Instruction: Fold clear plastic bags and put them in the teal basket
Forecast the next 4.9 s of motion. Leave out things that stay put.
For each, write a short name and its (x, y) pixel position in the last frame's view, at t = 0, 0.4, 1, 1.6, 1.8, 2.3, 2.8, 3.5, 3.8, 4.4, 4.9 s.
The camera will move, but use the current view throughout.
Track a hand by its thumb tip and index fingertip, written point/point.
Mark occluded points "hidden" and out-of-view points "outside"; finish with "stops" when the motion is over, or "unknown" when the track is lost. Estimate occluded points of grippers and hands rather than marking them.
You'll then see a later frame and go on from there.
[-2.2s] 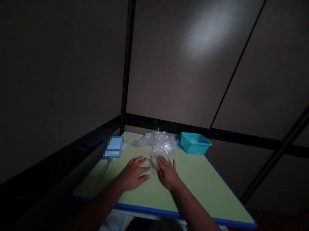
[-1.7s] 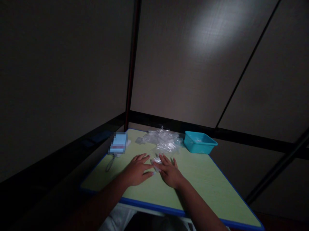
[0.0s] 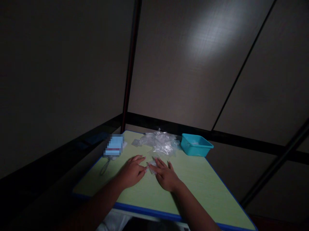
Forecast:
left hand: (146, 170)/(147, 172) (146, 170)/(148, 172) (146, 171)/(148, 171) (147, 172)/(152, 164) (148, 172)/(152, 166) (150, 181)/(155, 174) (150, 181)/(156, 175) (148, 167)/(151, 163) (153, 155)/(150, 159) (159, 160)/(154, 157) (159, 161)/(154, 157)
right hand: (157, 175)/(150, 164) (158, 175)/(151, 163) (156, 175)/(149, 165) (153, 177)/(150, 167) (153, 176)/(153, 161) (154, 175)/(155, 160) (168, 172)/(161, 170) (159, 176)/(155, 174) (158, 178)/(154, 174) stops

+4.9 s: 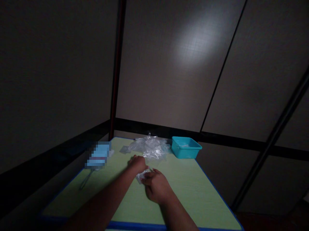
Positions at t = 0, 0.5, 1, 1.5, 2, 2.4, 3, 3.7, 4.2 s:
left hand: (148, 167)/(144, 164) (146, 170)/(149, 163) (141, 181)/(148, 172) (141, 182)/(147, 167) (142, 177)/(144, 167) (140, 175)/(142, 165) (141, 179)/(143, 165) unknown
right hand: (147, 187)/(141, 183) (148, 188)/(142, 186) (143, 187)/(141, 168) (138, 198)/(137, 177) (138, 200)/(138, 178) (137, 200)/(138, 178) (147, 164)/(151, 166) (142, 171)/(145, 171) (143, 168)/(144, 169)

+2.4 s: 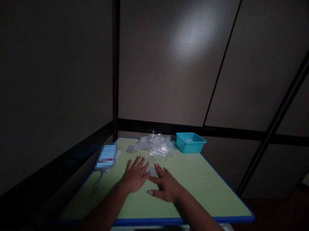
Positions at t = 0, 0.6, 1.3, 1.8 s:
right hand: (151, 197)/(148, 176) (155, 162)/(159, 163) (151, 169)/(154, 168) (152, 166)/(153, 167)

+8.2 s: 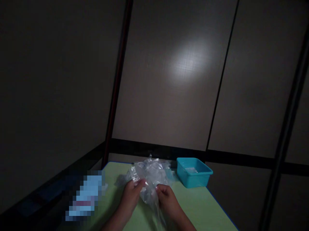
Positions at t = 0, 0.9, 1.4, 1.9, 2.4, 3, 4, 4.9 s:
clear plastic glove: (149, 191) (147, 205) (146, 220) (144, 218) (140, 214) (143, 227) outside outside
left hand: (146, 179)/(145, 183) (134, 176)/(135, 182) (144, 194)/(146, 185) (146, 201)/(147, 185) (135, 178)/(137, 181) (145, 187)/(145, 193) (147, 201)/(145, 200) (146, 218)/(143, 208)
right hand: (155, 185)/(157, 198) (160, 187)/(160, 195) (156, 193)/(158, 180) (159, 195)/(152, 188) (160, 190)/(154, 189) (161, 195)/(157, 184) (164, 199)/(166, 198) (147, 222)/(145, 199)

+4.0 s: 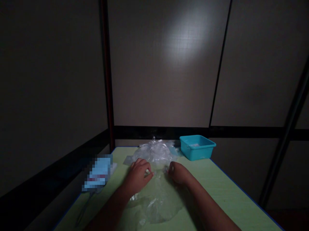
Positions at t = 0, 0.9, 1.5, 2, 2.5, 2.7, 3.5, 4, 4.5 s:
left hand: (152, 172)/(150, 172) (153, 185)/(149, 178) (150, 218)/(146, 212) (144, 220)/(143, 217) (149, 191)/(154, 186) (153, 198)/(155, 193) (150, 166)/(147, 157) (152, 168)/(149, 158) (146, 157)/(149, 162)
right hand: (169, 170)/(170, 170) (154, 187)/(151, 171) (151, 184)/(151, 169) (153, 189)/(152, 167) (154, 182)/(153, 166) (158, 176)/(156, 162) (166, 174)/(170, 170) (167, 178)/(166, 174) (164, 162)/(167, 178)

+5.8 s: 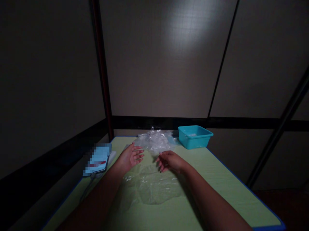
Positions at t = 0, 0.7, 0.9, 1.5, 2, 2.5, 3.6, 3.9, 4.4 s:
clear plastic glove: (152, 184) (149, 182) (142, 182) (147, 181) (147, 176) (149, 175) (147, 178) (145, 174) (146, 178)
left hand: (136, 143)/(141, 148) (134, 139)/(138, 149) (131, 138)/(137, 149) (145, 148)/(147, 160) (138, 141)/(148, 153) (153, 169)/(159, 163) (149, 160)/(148, 163) (149, 155)/(148, 158) (152, 174)/(153, 173)
right hand: (160, 152)/(158, 161) (154, 175)/(154, 175) (154, 198)/(149, 193) outside/(146, 213) (155, 221)/(145, 199) (153, 178)/(155, 184) (155, 195)/(151, 179) (155, 181)/(152, 178) (155, 171)/(154, 172)

